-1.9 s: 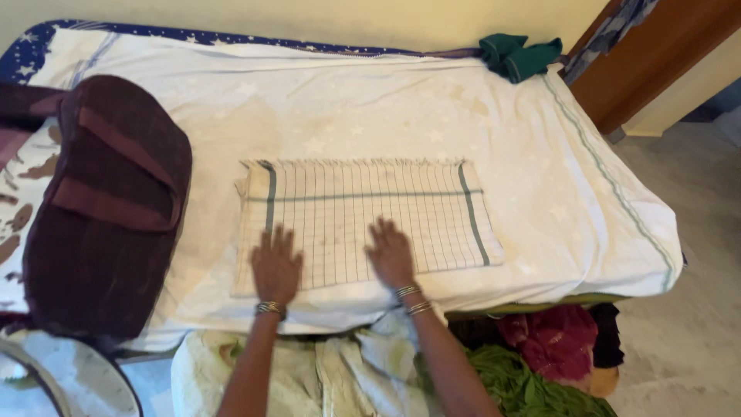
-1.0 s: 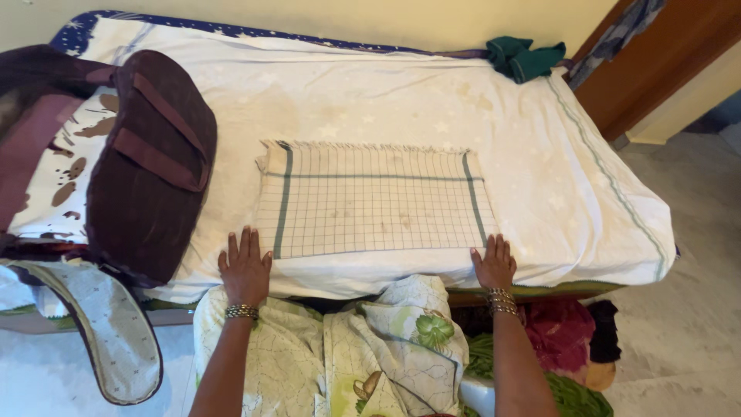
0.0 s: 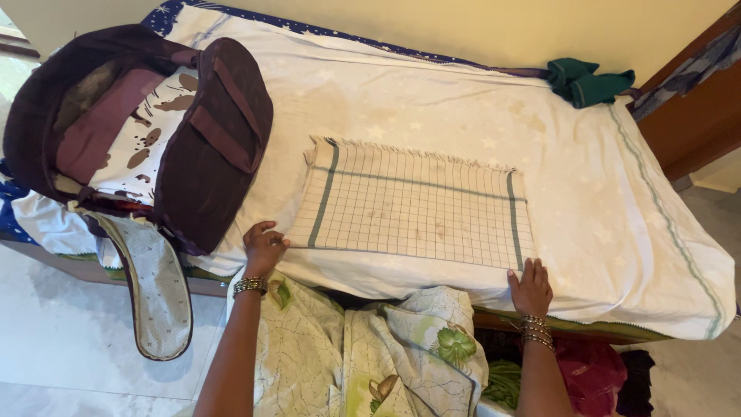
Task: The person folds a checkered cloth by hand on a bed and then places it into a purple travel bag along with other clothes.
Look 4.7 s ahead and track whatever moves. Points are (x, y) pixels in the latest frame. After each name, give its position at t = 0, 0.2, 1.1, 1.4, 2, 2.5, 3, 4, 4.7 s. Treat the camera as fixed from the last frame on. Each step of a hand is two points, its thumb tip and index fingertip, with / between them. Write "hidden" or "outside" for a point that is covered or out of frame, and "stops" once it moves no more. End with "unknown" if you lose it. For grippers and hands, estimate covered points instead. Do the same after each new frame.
left hand: (288, 244)/(283, 241) (287, 244)/(283, 242) (293, 232)/(288, 241) (287, 246)/(279, 250) (350, 244)/(343, 219) (297, 243)/(288, 220) (324, 265)/(315, 240) (226, 156)/(222, 160) (344, 157)/(335, 124)
right hand: (508, 267)/(530, 253) (522, 267)/(536, 260) (537, 263)/(535, 265) (537, 271)/(534, 272) (437, 265)/(445, 238) (531, 279)/(527, 259) (535, 279)/(531, 265) (648, 230)/(653, 220) (494, 185)/(515, 163)

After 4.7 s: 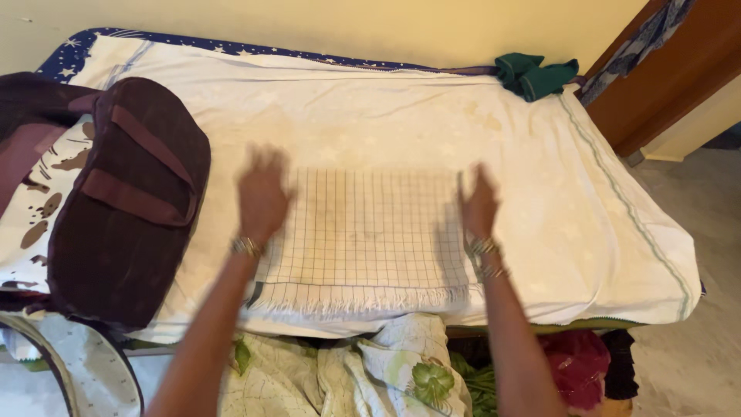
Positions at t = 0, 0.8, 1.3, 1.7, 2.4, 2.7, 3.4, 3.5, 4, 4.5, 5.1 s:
cream checkered cloth with green stripes: (366, 237) (366, 242) (338, 243) (332, 245) (330, 244) (332, 245) (367, 239) (368, 242) (365, 243) (368, 242) (368, 230)
left hand: (295, 192)/(280, 158) (251, 278)/(229, 255) (248, 278)/(228, 257) (251, 277)/(230, 259) (254, 275)/(232, 257) (253, 276)/(231, 259) (389, 264)/(389, 250) (395, 273)/(394, 260) (402, 268)/(399, 253) (409, 284)/(410, 263) (371, 271)/(357, 241)
right hand: (458, 197)/(475, 173) (495, 270)/(498, 269) (377, 273)/(376, 261) (368, 270)/(368, 256) (346, 277)/(357, 254) (318, 298)/(313, 276) (391, 279)/(395, 263) (396, 277)/(398, 265) (402, 242)/(403, 230) (399, 230)/(400, 207) (360, 235)/(362, 213)

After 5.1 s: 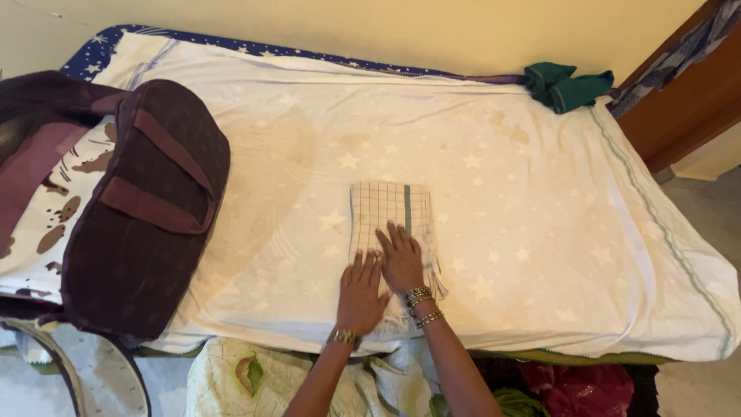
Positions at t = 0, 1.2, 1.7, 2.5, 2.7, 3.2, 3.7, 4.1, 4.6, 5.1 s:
cream checkered cloth with green stripes: (391, 246) (397, 261) (398, 262) (398, 259) (397, 261) (395, 260) (397, 257) (398, 257) (397, 257) (392, 258)
left hand: (392, 290)/(379, 257) (385, 330)/(384, 297) (421, 342)/(427, 319) (384, 314)/(379, 290) (385, 322)/(377, 290) (424, 319)/(412, 297) (434, 301)/(429, 300) (446, 299)/(443, 293) (421, 301)/(423, 287) (393, 300)/(388, 269)
right hand: (381, 249)/(385, 226) (434, 296)/(443, 270) (435, 300)/(449, 275) (463, 300)/(461, 284) (454, 302)/(454, 287) (458, 299)/(459, 289) (453, 293)/(455, 285) (448, 293)/(449, 287) (444, 287)/(450, 281) (409, 261)/(425, 240)

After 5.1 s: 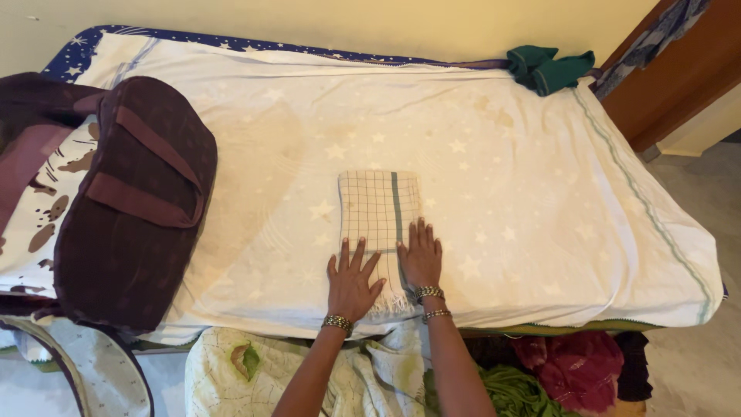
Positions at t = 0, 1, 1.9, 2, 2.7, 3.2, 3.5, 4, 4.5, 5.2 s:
cream checkered cloth with green stripes: (381, 240) (377, 239) (380, 236) (381, 238) (382, 240) (386, 240) (385, 242) (362, 251) (356, 281) (33, 241)
left hand: (383, 280)/(377, 251) (380, 303)/(374, 271) (364, 198)/(344, 176) (358, 189)/(343, 164) (358, 229)/(331, 198) (367, 287)/(347, 263) (366, 289)/(349, 267) (355, 310)/(347, 281) (367, 369)/(368, 357) (246, 406)/(254, 393)
right hand: (398, 243)/(413, 223) (380, 202)/(386, 184) (387, 216)/(398, 196) (389, 207)/(399, 189) (397, 223)/(414, 202) (412, 270)/(420, 251) (421, 268)/(429, 249) (358, 298)/(352, 279) (362, 320)/(380, 300) outside

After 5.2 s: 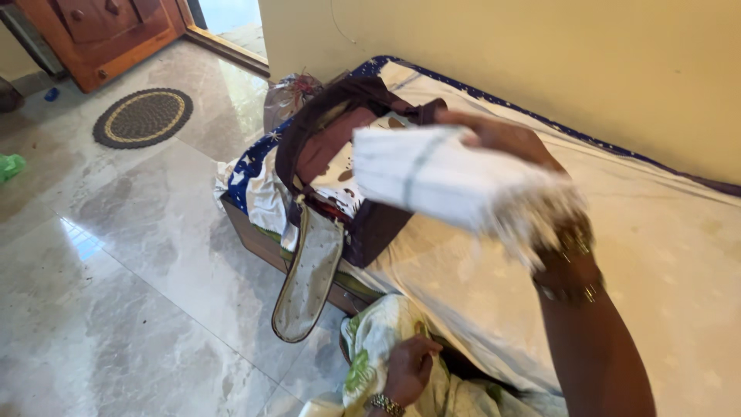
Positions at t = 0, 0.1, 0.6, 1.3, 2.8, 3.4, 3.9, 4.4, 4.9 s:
cream checkered cloth with green stripes: (452, 180) (414, 128) (364, 157) (373, 164) (375, 182) (371, 183) (376, 183) (372, 187) (367, 185)
purple travel bag: (345, 171) (345, 171) (345, 171) (345, 171) (370, 176) stops
left hand: (425, 353)/(435, 347) (421, 355)/(433, 350) (423, 354)/(436, 348) (415, 345)/(424, 340) (379, 195)/(395, 167) (369, 161)/(356, 174) (374, 159)/(365, 173) (349, 162)/(347, 159) (360, 155)/(339, 148)
right hand: (476, 154)/(453, 135) (442, 110)/(422, 98) (363, 139)/(373, 122) (350, 177)/(372, 169) (409, 208)/(413, 205) stops

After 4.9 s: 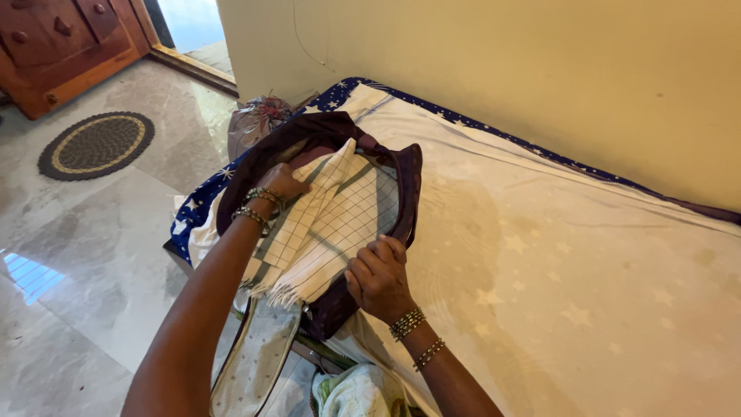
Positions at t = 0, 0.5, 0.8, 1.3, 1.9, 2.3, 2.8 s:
cream checkered cloth with green stripes: (324, 222) (329, 230) (310, 223) (322, 221) (312, 211) (311, 210) (320, 206)
left hand: (313, 191)/(293, 182) (371, 190)/(382, 186) (378, 217)/(380, 191) (341, 147)/(329, 147) (367, 212)/(363, 178) (378, 197)/(373, 180) (407, 190)/(398, 173)

